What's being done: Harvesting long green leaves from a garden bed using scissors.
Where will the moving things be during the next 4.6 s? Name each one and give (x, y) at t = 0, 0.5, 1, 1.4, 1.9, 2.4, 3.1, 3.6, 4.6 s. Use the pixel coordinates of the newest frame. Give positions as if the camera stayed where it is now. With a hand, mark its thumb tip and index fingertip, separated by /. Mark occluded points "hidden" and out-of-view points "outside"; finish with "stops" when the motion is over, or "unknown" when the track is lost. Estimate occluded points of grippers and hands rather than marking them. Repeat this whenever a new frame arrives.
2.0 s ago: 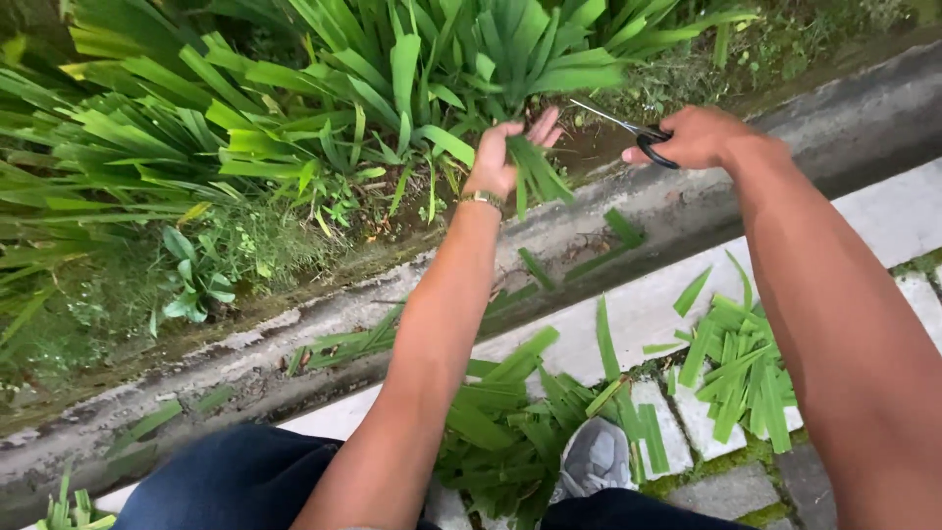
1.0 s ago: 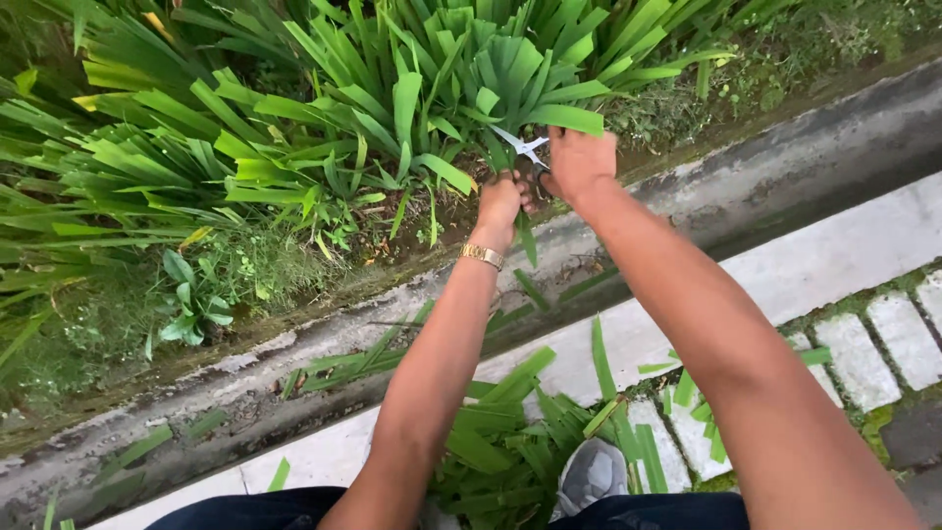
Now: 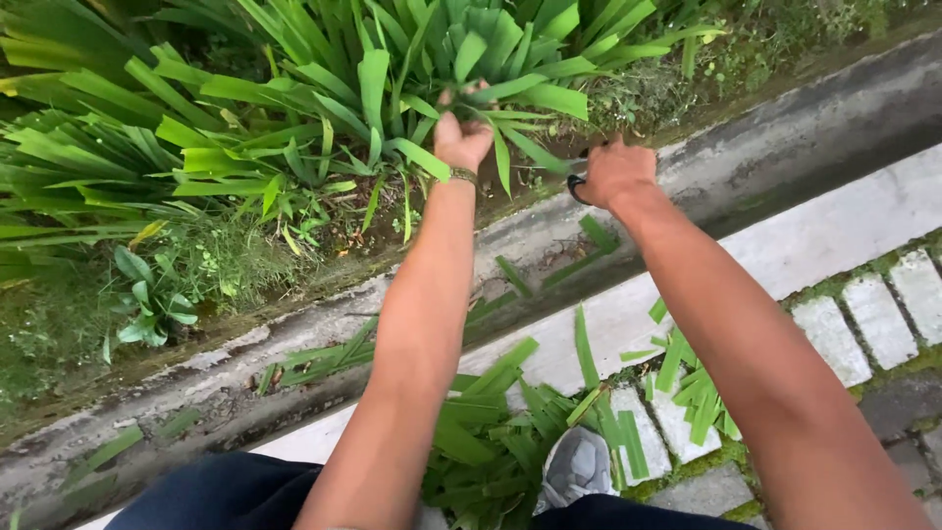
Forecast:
black-handled scissors: (577, 174) (563, 169) (513, 142) (509, 156) (494, 147) (505, 141) (528, 141) (494, 156) (410, 192)
bunch of long green leaves: (505, 143) (495, 157) (493, 219) (492, 228) (483, 238) (478, 242) (457, 224) (438, 237) (392, 271)
left hand: (447, 88)/(460, 84) (442, 101)/(453, 108) (469, 150)/(484, 162) (480, 166)/(486, 176) (473, 174)/(478, 189) (493, 202)/(491, 222) (392, 177)/(440, 168) (410, 185)/(422, 191) (369, 217)/(384, 228)
right hand: (572, 191)/(598, 152) (567, 192)/(590, 163) (532, 176)/(543, 102) (536, 158)/(542, 162) (529, 169)/(516, 111) (537, 132)/(543, 126) (521, 171)/(558, 152) (521, 180)/(518, 118) (402, 215)/(441, 219)

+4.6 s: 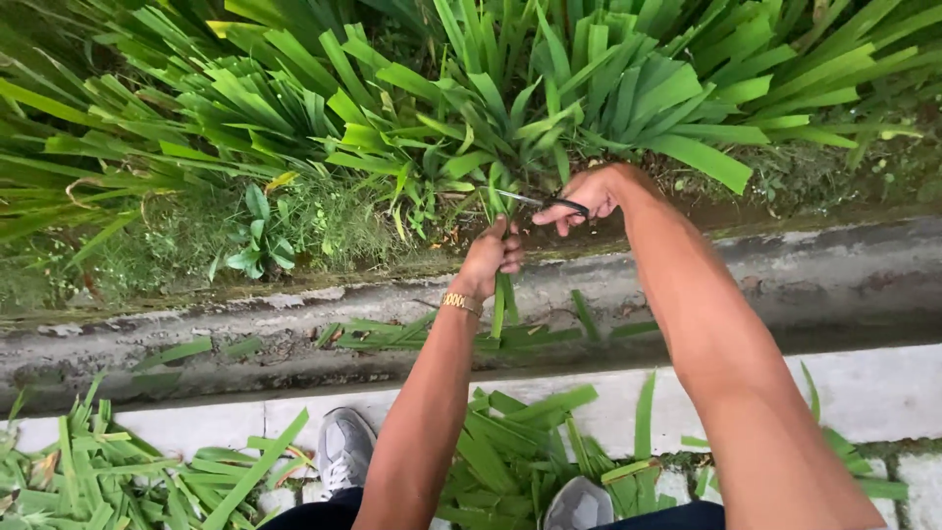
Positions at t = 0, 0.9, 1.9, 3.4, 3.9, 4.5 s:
black-handled scissors: (548, 203) (526, 206) (473, 215) (440, 213) (495, 217) (540, 211)
bunch of long green leaves: (503, 272) (447, 260) (417, 298) (323, 244) (427, 300) (465, 264)
left hand: (499, 215)/(510, 230) (430, 192)/(445, 192) (419, 244)/(427, 253) (368, 236)/(373, 229) (433, 229)/(446, 239) (455, 174)/(456, 182)
right hand: (534, 224)/(566, 237) (517, 222)/(544, 252) (462, 226)/(507, 259) (433, 217)/(473, 254) (484, 226)/(533, 260) (527, 217)/(570, 259)

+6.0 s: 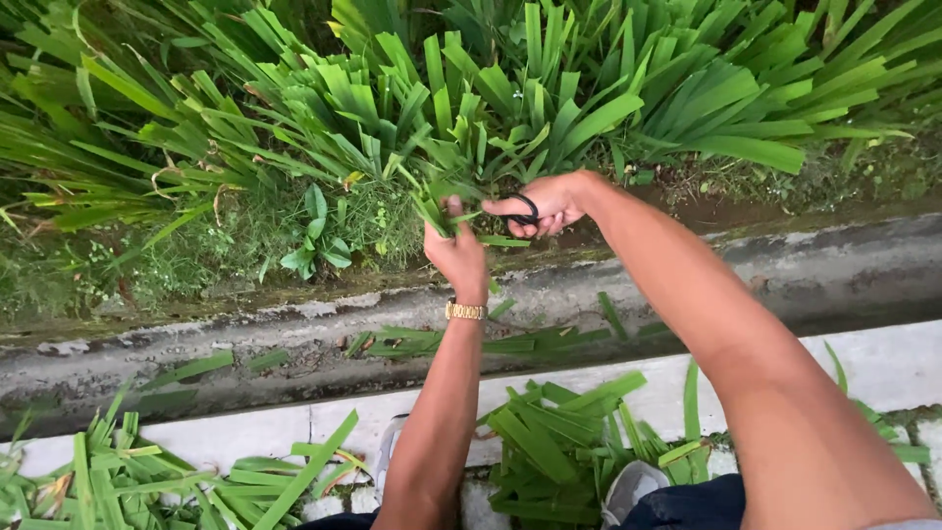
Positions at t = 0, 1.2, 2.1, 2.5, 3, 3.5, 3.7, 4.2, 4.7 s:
black-handled scissors: (503, 211) (826, 231) (675, 179) (666, 190) (694, 220) (767, 166) (771, 160) (817, 155) (865, 153)
bunch of long green leaves: (439, 211) (809, 419) stops
broad green leaf: (754, 150) (754, 150) (727, 164) (726, 173) hidden hidden hidden hidden hidden
left hand: (457, 198)/(457, 199) (709, 167)/(745, 179) (727, 156)/(740, 159) (729, 169)/(736, 169) (848, 247)/(838, 251) (743, 161)/(749, 158) (724, 188)/(735, 194) (750, 217)/(741, 222) (772, 224)/(729, 221)
right hand: (483, 206)/(523, 234) (797, 239)/(822, 280) (649, 186)/(696, 169) (631, 220)/(661, 233) (670, 221)/(680, 256) (741, 189)/(749, 211) (748, 158)/(755, 197) (795, 145)/(787, 185) (835, 148)/(817, 188)

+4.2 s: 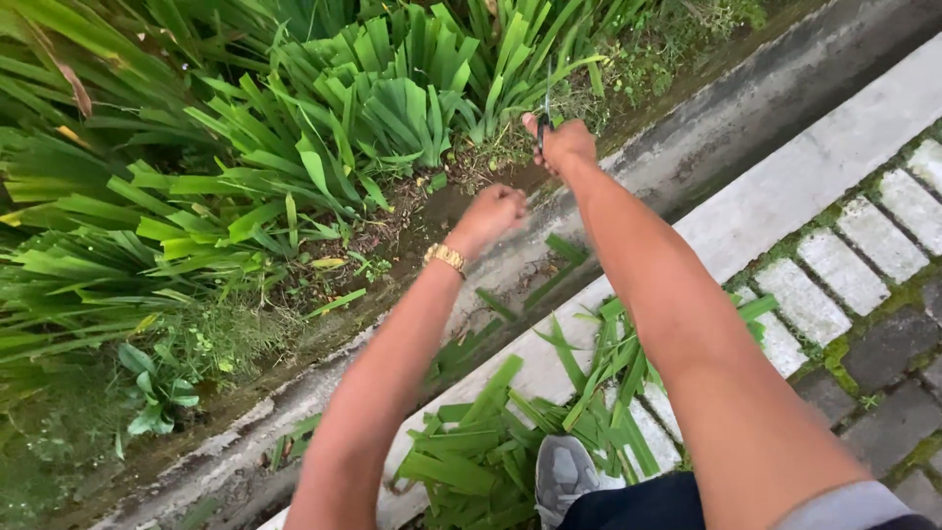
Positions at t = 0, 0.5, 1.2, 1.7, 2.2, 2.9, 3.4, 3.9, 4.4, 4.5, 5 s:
black-handled scissors: (546, 118) (580, 100) (596, 29) (636, 51) outside outside outside outside outside outside outside
left hand: (521, 194)/(523, 199) (523, 203)/(493, 214) (467, 260)/(459, 259) (470, 263)/(458, 260) (456, 264)/(440, 264) (438, 284)/(421, 291) (434, 290)/(416, 296) (439, 291)/(421, 299) (426, 285)/(410, 293) (429, 285)/(410, 299) (416, 295)/(402, 301)
right hand: (524, 118)/(540, 151) (556, 107)/(566, 143) (568, 52)/(622, 66) (608, 63)/(645, 106) (565, 21)/(639, 18) (554, 9)/(578, 4) outside/(462, 20) outside outside outside outside

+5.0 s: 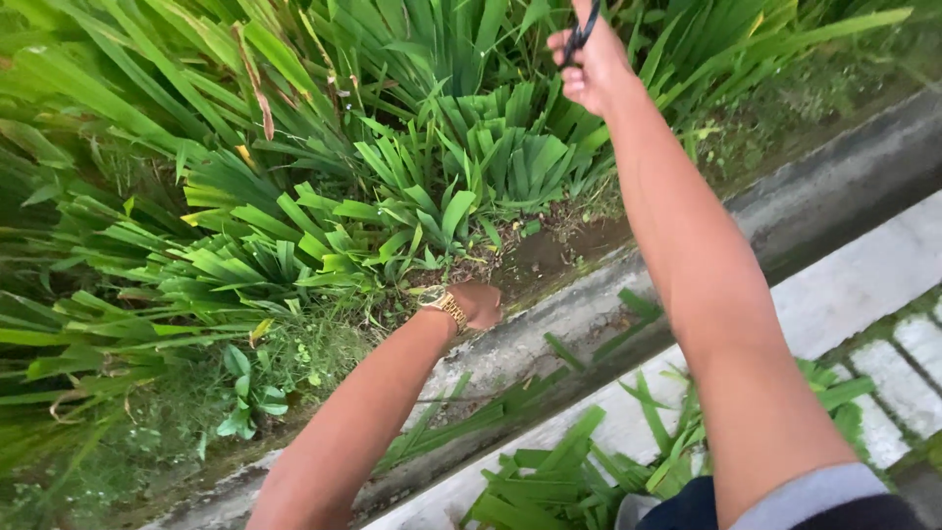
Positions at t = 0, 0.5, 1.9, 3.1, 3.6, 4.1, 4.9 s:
black-handled scissors: (583, 29) (703, 69) (728, 93) (671, 62) (624, 69) (598, 52) (531, 201)
left hand: (490, 317)/(475, 322) (489, 310)/(473, 307) (488, 332)/(482, 322) (475, 327)/(472, 326) (466, 333)/(457, 333) (462, 339)/(462, 333) (475, 350)/(470, 334)
right hand: outside/(555, 48) (671, 105)/(735, 103) (699, 114)/(769, 123) (665, 89)/(719, 74) (608, 92)/(670, 76) (585, 83)/(636, 63) (534, 245)/(572, 182)

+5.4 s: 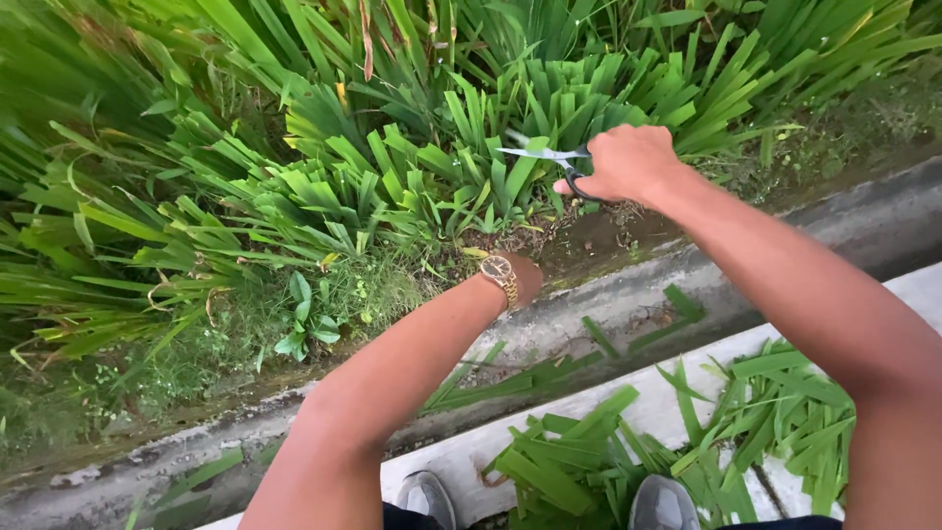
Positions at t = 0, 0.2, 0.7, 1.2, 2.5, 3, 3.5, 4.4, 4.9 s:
black-handled scissors: (559, 156) (567, 146) (573, 118) (606, 158) (559, 109) (534, 110) (513, 125) (511, 140) (519, 136)
left hand: (523, 292)/(521, 287) (523, 297)/(518, 291) (517, 304)/(519, 297) (520, 303)/(520, 296) (518, 318)/(521, 310) (506, 320)/(505, 309) stops
right hand: (559, 195)/(610, 172) (566, 182)/(617, 171) (577, 155)/(628, 138) (604, 193)/(650, 162) (558, 146)/(609, 132) (524, 141)/(579, 115) (502, 164)/(566, 142) (494, 185)/(557, 175) (502, 180)/(565, 168)

